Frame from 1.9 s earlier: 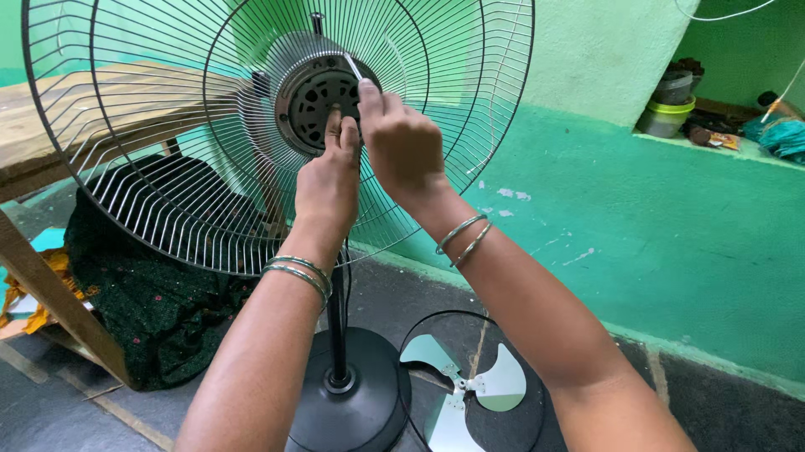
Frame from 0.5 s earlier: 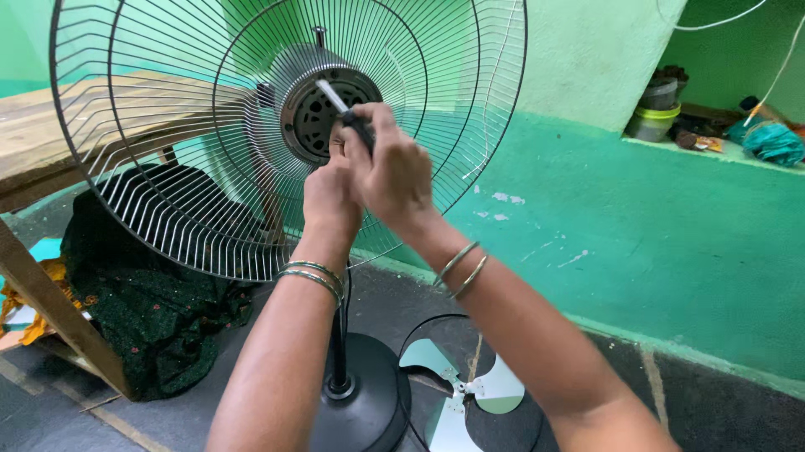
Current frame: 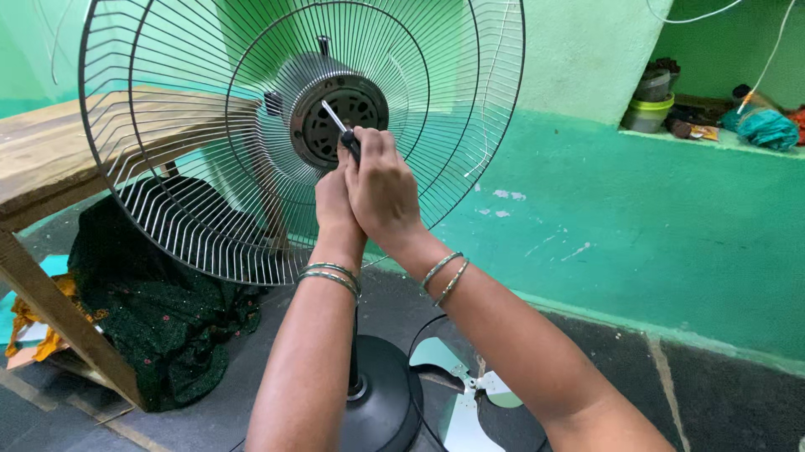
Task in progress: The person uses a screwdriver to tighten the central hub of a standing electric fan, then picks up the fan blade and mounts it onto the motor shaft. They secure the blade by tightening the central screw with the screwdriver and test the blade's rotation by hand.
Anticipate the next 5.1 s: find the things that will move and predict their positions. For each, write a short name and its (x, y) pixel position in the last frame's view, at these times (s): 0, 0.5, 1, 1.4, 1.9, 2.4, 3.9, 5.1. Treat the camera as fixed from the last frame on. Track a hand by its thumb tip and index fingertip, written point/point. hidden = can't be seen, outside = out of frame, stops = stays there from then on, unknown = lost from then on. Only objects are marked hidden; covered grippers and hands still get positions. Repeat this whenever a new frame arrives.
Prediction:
black-handled screwdriver: (345, 133) (342, 121) (354, 114) (356, 113) (369, 111) (369, 110) (305, 141) (431, 272)
left hand: (367, 174)/(339, 137) (368, 168)/(351, 134) (374, 170)/(361, 126) (372, 169)/(363, 125) (359, 183)/(355, 135) (357, 183)/(354, 122) (351, 161)/(343, 138) (376, 267)/(374, 240)
right hand: (349, 152)/(361, 131) (353, 152)/(361, 124) (358, 151)/(374, 126) (360, 151)/(373, 123) (377, 120)/(385, 127) (374, 110)/(369, 139) (306, 159)/(328, 148) (421, 277)/(429, 274)

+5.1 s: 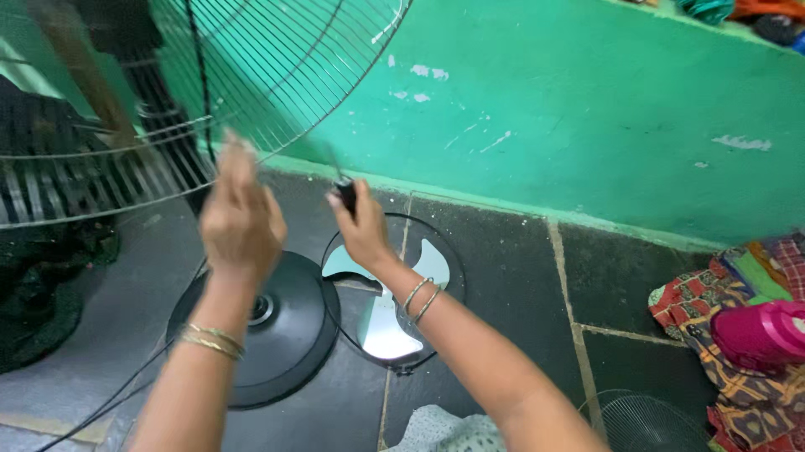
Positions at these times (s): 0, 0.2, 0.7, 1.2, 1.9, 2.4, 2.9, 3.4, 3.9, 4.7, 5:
black-handled screwdriver: (345, 188) (370, 265) (391, 306) (392, 295) (387, 307) (473, 218) (505, 149) (743, 84) (763, 152) (249, 22) outside
three-wing metal fan blade: (384, 295) (384, 295) (384, 295) (387, 266) (400, 299) (412, 284) (432, 305) (539, 320) (509, 300) outside outside
left hand: (259, 192)/(245, 151) (330, 289)/(330, 254) (361, 334)/(347, 296) (365, 317)/(333, 292) (357, 298)/(351, 283) (207, 300)/(200, 252) outside outside outside unknown
right hand: (331, 197)/(342, 191) (364, 269)/(372, 262) (395, 317)/(397, 304) (387, 304)/(390, 309) (379, 317)/(381, 325) (446, 224)/(447, 221) (545, 84)/(474, 104) (700, 104)/(648, 106) (705, 159)/(683, 164) (233, 36)/outside outside

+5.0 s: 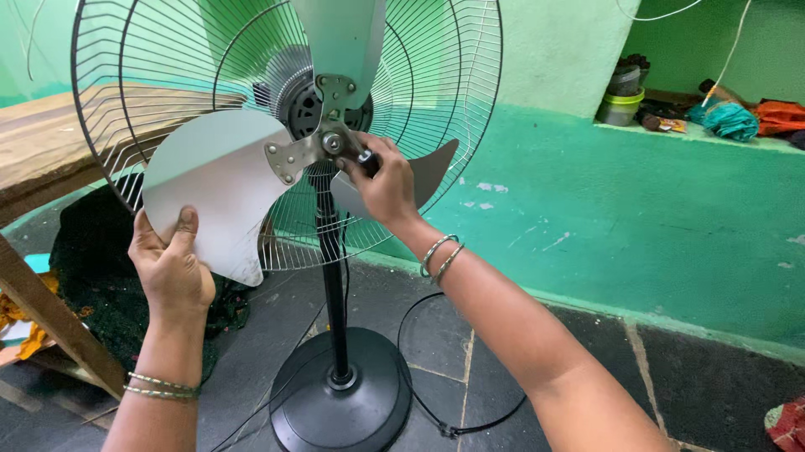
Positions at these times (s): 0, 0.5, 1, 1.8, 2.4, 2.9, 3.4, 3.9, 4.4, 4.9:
black-handled screwdriver: (365, 158) (384, 152) (386, 142) (405, 203) (419, 194) (414, 191) (402, 186) (408, 149) (406, 148) (423, 211)
three-wing metal fan blade: (332, 142) (351, 143) (355, 140) (369, 180) (371, 197) (373, 227) (368, 199) (347, 149) (347, 145) (354, 158)
left hand: (192, 211)/(173, 192) (212, 209)/(196, 196) (224, 205)/(208, 195) (238, 164)/(225, 162) (301, 95)/(303, 81) (385, 116)/(385, 77) (363, 211)/(339, 197) (332, 145)/(324, 133) (333, 139)/(323, 130) (342, 150)/(336, 138)
right hand: (342, 164)/(351, 134) (364, 155)/(369, 127) (366, 148)/(374, 127) (396, 211)/(412, 189) (408, 208)/(415, 200) (404, 188)/(395, 185) (415, 165)/(407, 157) (403, 134)/(393, 129) (398, 134)/(385, 137) (407, 204)/(401, 209)

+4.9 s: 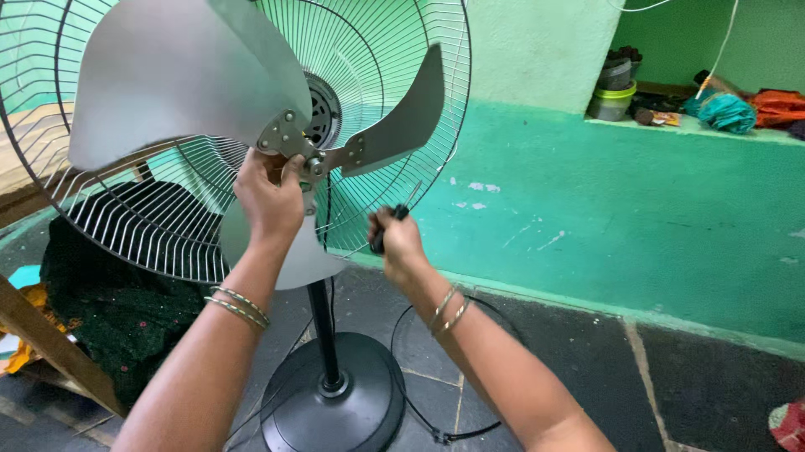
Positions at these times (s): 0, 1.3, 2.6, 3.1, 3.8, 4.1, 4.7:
black-handled screwdriver: (399, 213) (449, 176) (381, 149) (380, 151) (336, 158) (336, 158) (341, 166)
three-wing metal fan blade: (314, 164) (376, 159) (314, 152) (310, 152) (305, 139) (304, 141) (307, 132)
left hand: (300, 156)/(293, 144) (344, 195)/(290, 169) (322, 166)/(313, 164) (313, 162)/(305, 167) (309, 157)/(297, 154) (305, 152)/(289, 139) (291, 154)/(317, 118)
right hand: (382, 207)/(377, 212) (420, 155)/(417, 173) (373, 125)/(361, 134) (366, 130)/(355, 130) (343, 162)/(322, 123) (341, 158)/(324, 127) (334, 172)/(327, 133)

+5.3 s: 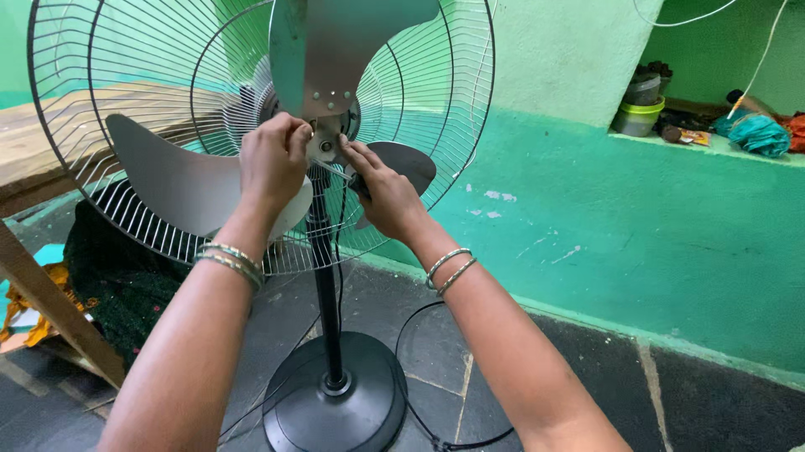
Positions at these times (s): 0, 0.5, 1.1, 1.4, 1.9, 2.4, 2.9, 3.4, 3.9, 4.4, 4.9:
black-handled screwdriver: (356, 182) (354, 184) (354, 185) (353, 184) (354, 184) (353, 186) (355, 188) (363, 200) (290, 84) (270, 102) (274, 100)
left hand: (306, 126)/(305, 130) (310, 130)/(304, 136) (314, 128)/(311, 129) (313, 130)/(311, 134) (310, 131)/(305, 132) (304, 129)/(297, 134) (300, 144)/(306, 125) (310, 147)/(307, 129) (313, 154)/(283, 122) (311, 152)/(289, 140) (316, 157)/(287, 147)
right hand: (361, 195)/(342, 137) (361, 193)/(341, 137) (359, 192)/(341, 138) (360, 192)/(340, 137) (359, 194)/(339, 135) (362, 193)/(338, 136) (358, 198)/(341, 138) (371, 213)/(364, 154) (311, 109)/(308, 63) (279, 102)/(262, 85) (276, 92)/(263, 77)

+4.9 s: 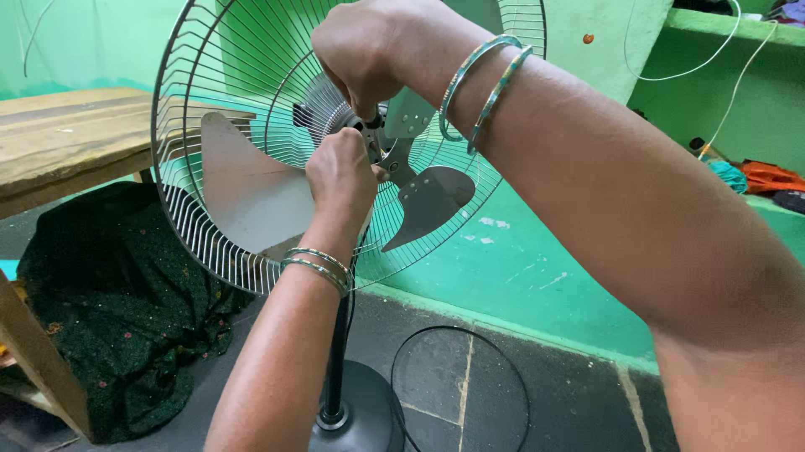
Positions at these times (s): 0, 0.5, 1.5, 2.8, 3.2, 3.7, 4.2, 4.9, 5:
black-handled screwdriver: (372, 121) (373, 112) hidden (395, 166) (413, 134) (389, 93) (365, 52) (393, 63) (395, 61)
left hand: (384, 176)/(359, 165) (386, 179)/(357, 164) (378, 169)/(368, 161) (375, 170)/(364, 153) (375, 167)/(335, 101) (374, 166)/(361, 156) (373, 173)/(366, 158) (385, 173)/(361, 149) (383, 175)/(360, 146)
right hand: (377, 114)/(364, 99) (374, 107)/(368, 91) (369, 137)/(365, 124) (394, 180)/(405, 153) (449, 143)/(436, 124) (375, 101)/(378, 92) (381, 125)/(388, 117) (392, 151)/(376, 130) (389, 142)/(374, 126)

